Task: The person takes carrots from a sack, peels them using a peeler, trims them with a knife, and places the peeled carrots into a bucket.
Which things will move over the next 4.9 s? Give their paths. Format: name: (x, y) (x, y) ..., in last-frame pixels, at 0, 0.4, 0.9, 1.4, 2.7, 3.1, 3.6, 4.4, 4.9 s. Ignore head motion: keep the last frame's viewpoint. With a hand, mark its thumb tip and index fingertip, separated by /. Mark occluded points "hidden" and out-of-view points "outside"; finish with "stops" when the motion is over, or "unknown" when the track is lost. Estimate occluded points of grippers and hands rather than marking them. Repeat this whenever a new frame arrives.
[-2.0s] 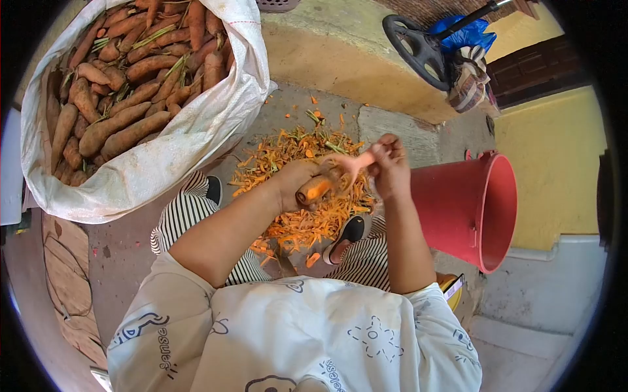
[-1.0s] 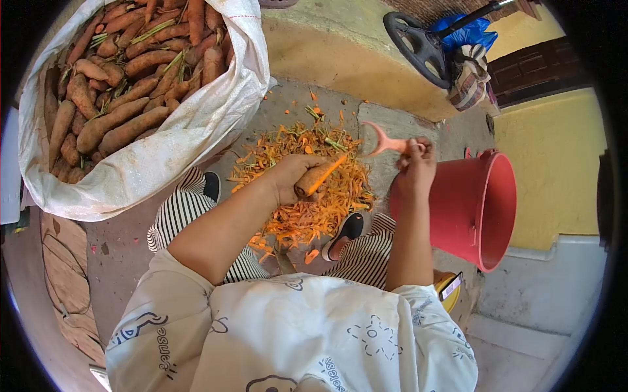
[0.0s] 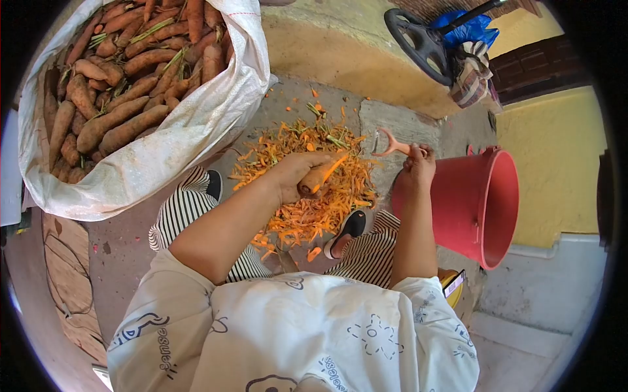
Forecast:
carrot: (320, 174) (319, 184) (321, 177) (321, 182) (321, 190) (317, 187) (341, 203) (331, 205) (323, 195)
pink Y-shaped peeler: (394, 145) (342, 174) (374, 155) (381, 156) (341, 183) (379, 174) (389, 190) (365, 202) (369, 185)
left hand: (327, 155)/(333, 164) (329, 160)/(335, 171) (326, 159)/(334, 169) (327, 163)/(333, 174) (327, 167)/(334, 178) (327, 168)/(340, 174) (348, 186)/(362, 184) (338, 183)/(344, 193) (330, 178)/(338, 189)
right hand: (413, 145)/(420, 145) (360, 159)/(369, 149) (392, 150)/(402, 146) (399, 149)/(410, 148) (362, 167)/(374, 157) (397, 168)/(404, 168) (407, 183)/(407, 183) (388, 186)/(386, 185) (388, 174)/(389, 174)

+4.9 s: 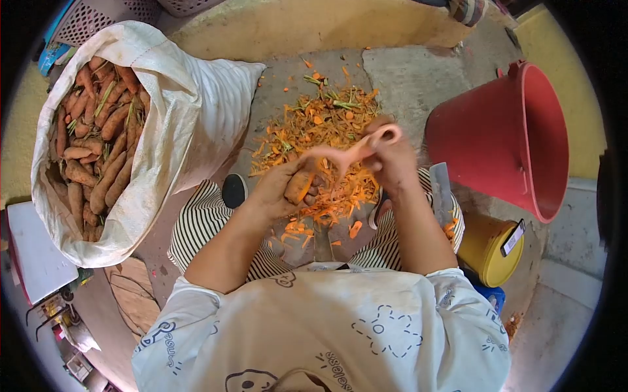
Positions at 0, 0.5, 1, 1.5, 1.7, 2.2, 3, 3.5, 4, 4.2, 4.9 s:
carrot: (301, 182) (308, 183) (309, 185) (310, 183) (310, 191) (312, 189) (309, 183) (311, 186) (311, 186) (314, 181) (297, 188)
pink Y-shaped peeler: (346, 157) (346, 155) (345, 162) (352, 146) (334, 170) (345, 155) (343, 160) (341, 167) (356, 153) (384, 126) (350, 157)
left hand: (305, 160)/(318, 170) (311, 161)/(324, 171) (312, 163)/(326, 175) (313, 164)/(324, 174) (315, 169)/(326, 174) (314, 166)/(328, 174) (311, 159)/(324, 168) (314, 160)/(326, 171) (320, 173)/(324, 173) (318, 171)/(323, 174) (299, 168)/(314, 176)
right hand: (367, 136)/(371, 135) (365, 136)/(369, 135) (365, 140)/(368, 137) (373, 128)/(374, 128) (350, 143)/(354, 142) (361, 133)/(365, 133) (362, 138)/(365, 139) (359, 138)/(360, 138) (378, 128)/(378, 130) (395, 115)/(396, 118) (380, 135)/(376, 135)

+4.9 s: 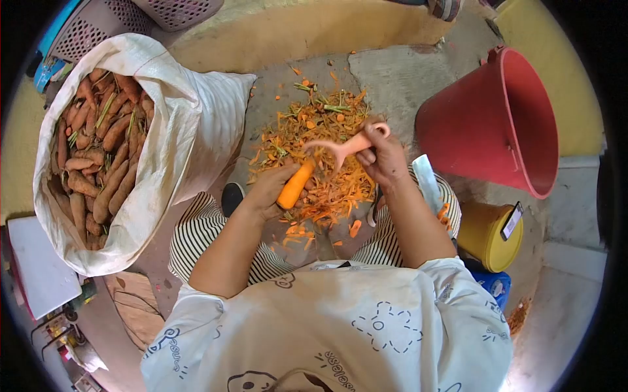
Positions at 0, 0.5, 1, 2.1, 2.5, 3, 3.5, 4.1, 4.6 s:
carrot: (296, 183) (291, 192) (297, 186) (303, 162) (285, 156) (292, 167) (290, 174) (300, 146) (297, 152)
pink Y-shaped peeler: (343, 149) (327, 169) (298, 217) (290, 148) (268, 136) hidden hidden (282, 130) (282, 137)
large knife with black handle: (430, 190) (430, 190) (433, 191) (311, 128) (344, 133) (291, 144) (279, 159) (312, 130) (297, 132)
left hand: (296, 164)/(311, 172) (288, 172)/(315, 182) (301, 184)/(313, 175) (297, 168)/(294, 157) (295, 148)/(289, 157) (288, 138)/(301, 140) (283, 142)/(292, 146) (306, 163)/(304, 144) (298, 156)/(295, 144)
right hand: (370, 125)/(366, 126) (344, 190)/(348, 180) (428, 242)/(449, 224) (328, 159)/(329, 155) (340, 143)/(337, 139) (294, 182)/(318, 152) (289, 182)/(314, 160) (317, 145)/(316, 138) (304, 154)/(324, 138)

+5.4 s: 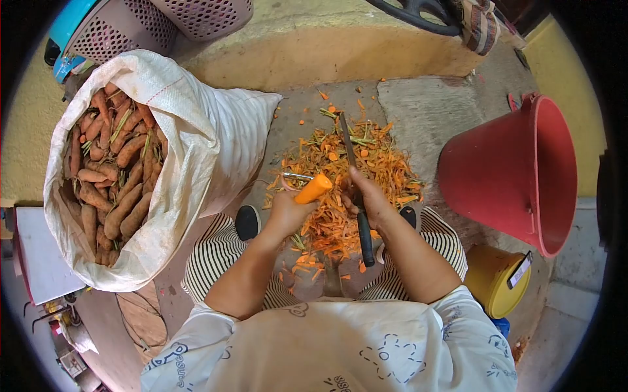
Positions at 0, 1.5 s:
pink Y-shaped peeler: (294, 182) (116, 115)
large knife with black handle: (353, 171) (448, 251)
left hand: (315, 205)/(311, 200) (139, 109)/(129, 112)
right hand: (353, 167)/(342, 189) (439, 283)/(469, 267)

